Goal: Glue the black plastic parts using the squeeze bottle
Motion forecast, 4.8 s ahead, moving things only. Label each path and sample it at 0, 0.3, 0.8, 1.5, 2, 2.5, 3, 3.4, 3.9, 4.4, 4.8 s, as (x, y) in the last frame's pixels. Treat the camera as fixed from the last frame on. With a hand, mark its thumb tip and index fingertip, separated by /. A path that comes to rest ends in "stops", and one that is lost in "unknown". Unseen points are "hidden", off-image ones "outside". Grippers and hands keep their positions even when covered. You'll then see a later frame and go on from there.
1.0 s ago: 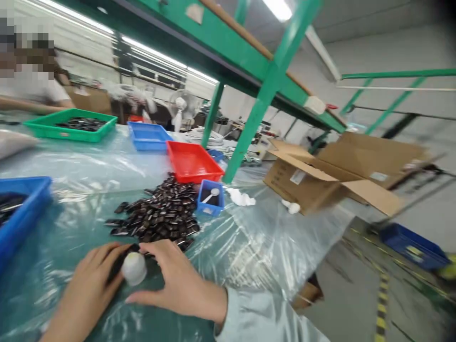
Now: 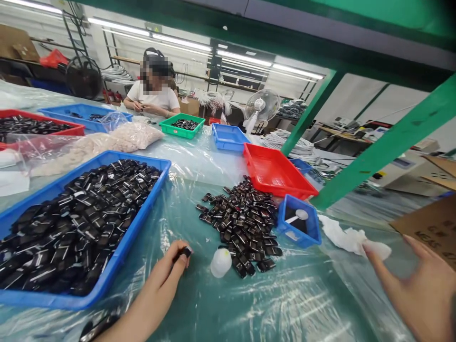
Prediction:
translucent squeeze bottle: (221, 262) (221, 262) (232, 271) (249, 297) (249, 306) (244, 302) (248, 305) (246, 304) (248, 306) (243, 304) (239, 300)
black plastic part: (182, 254) (179, 277) (185, 282) (190, 283) (195, 296) (195, 300) (195, 301) (194, 303) (194, 307) stops
small white cloth: (378, 250) (408, 277) stops
left hand: (185, 251)/(191, 259) (193, 267)/(186, 285) (194, 279)/(193, 291) (191, 287)/(202, 272) (195, 299)/(207, 285) (196, 307)/(208, 287) (196, 308)/(206, 289) (197, 309)/(207, 283) (199, 317)/(204, 304) stops
right hand: (373, 247)/(398, 234) (226, 283)/(239, 241) (228, 274)/(227, 253) (245, 304)/(238, 279) (238, 331)/(237, 286) (237, 328)/(235, 285) (238, 332)/(237, 292) (241, 339)/(236, 291) outside/(238, 296) (243, 341)/(236, 292) (238, 334)/(234, 286)

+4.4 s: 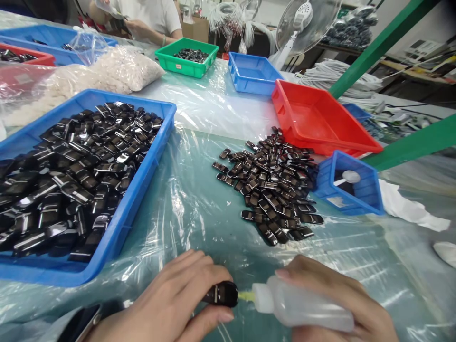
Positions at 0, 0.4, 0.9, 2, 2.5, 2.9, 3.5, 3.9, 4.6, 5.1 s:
translucent squeeze bottle: (303, 306) (299, 302) (306, 282) (249, 234) (249, 234) (249, 234) (254, 225) (277, 232) (281, 236) (280, 247)
black plastic part: (222, 294) (220, 290) (206, 257) (197, 249) (214, 287) (218, 303) hidden hidden hidden hidden
black plastic part: hidden hidden hidden hidden hidden hidden hidden hidden (220, 234) (211, 252)
left hand: (231, 310)/(236, 283) (230, 307)/(233, 283) (212, 262)/(218, 259) (199, 255)/(210, 241) (214, 298)/(229, 274) (224, 324)/(234, 287) (207, 211)/(210, 192) (232, 190)/(230, 179) (217, 236)/(231, 226) (219, 247)/(216, 264)
right hand: (289, 331)/(281, 277) (281, 321)/(280, 273) (301, 289)/(284, 249) unknown

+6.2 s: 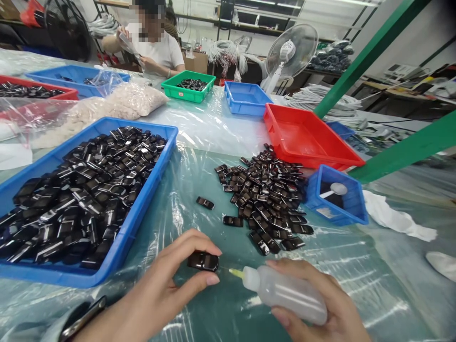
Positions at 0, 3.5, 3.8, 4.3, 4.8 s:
translucent squeeze bottle: (285, 293) hidden (260, 247) (239, 238) (239, 238)
black plastic part: (203, 261) (208, 267) (189, 234) (194, 246) (203, 271)
left hand: (216, 268)/(220, 259) (206, 269)/(219, 252) (189, 239)/(202, 224) (194, 251)/(207, 235) (201, 278)/(216, 258)

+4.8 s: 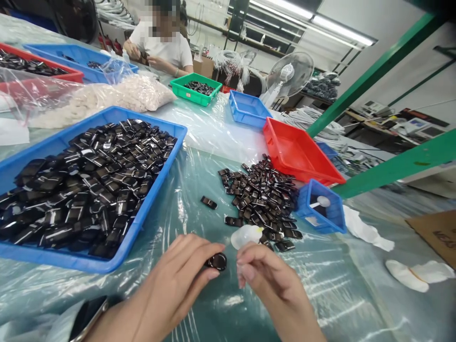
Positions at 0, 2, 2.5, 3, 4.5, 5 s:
translucent squeeze bottle: (246, 237) (298, 268) (290, 274) (282, 280) hidden hidden
black plastic part: (209, 202) (205, 244) (213, 245) (218, 261) (220, 272) (218, 266)
left hand: (215, 268)/(227, 252) (220, 242)/(213, 251) (213, 247)/(229, 238) (217, 263)/(232, 251) (224, 275)/(233, 263) (222, 271)/(229, 258)
right hand: (241, 261)/(236, 265) (281, 270)/(270, 241) unknown

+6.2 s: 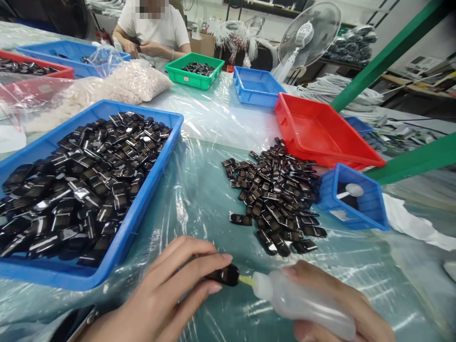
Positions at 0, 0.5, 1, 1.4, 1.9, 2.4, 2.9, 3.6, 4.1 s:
translucent squeeze bottle: hidden (298, 284) (254, 239) (253, 237) (253, 237) (253, 237) (253, 237) (293, 247) (295, 259)
black plastic part: (224, 275) (214, 256) (201, 236) (201, 246) (202, 264) (216, 297) hidden hidden hidden
black plastic part: (241, 219) (241, 219) (241, 219) (241, 219) (241, 219) (241, 219) (241, 219) (240, 231) (206, 250)
left hand: (212, 279)/(231, 263) (204, 261)/(223, 246) (197, 239)/(211, 228) (194, 249)/(212, 238) (192, 267)/(213, 254) (195, 295)/(221, 279) (134, 219)/(129, 171) (234, 228)/(240, 231) (219, 225)/(215, 237)

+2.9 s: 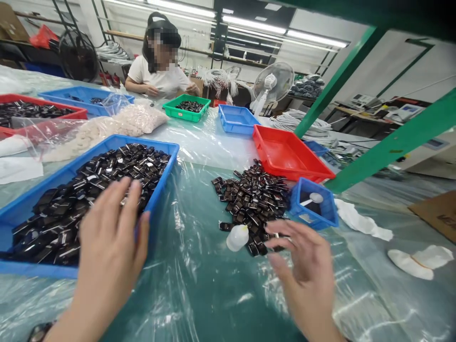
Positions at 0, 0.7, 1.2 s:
translucent squeeze bottle: (237, 237) (263, 239) (263, 246)
black plastic part: (227, 227) (227, 233) (201, 247)
left hand: (151, 221)/(156, 186) (222, 230)/(227, 234) (210, 226)/(208, 238)
right hand: (266, 251)/(280, 226) (259, 243)/(265, 227) (257, 249)/(255, 227)

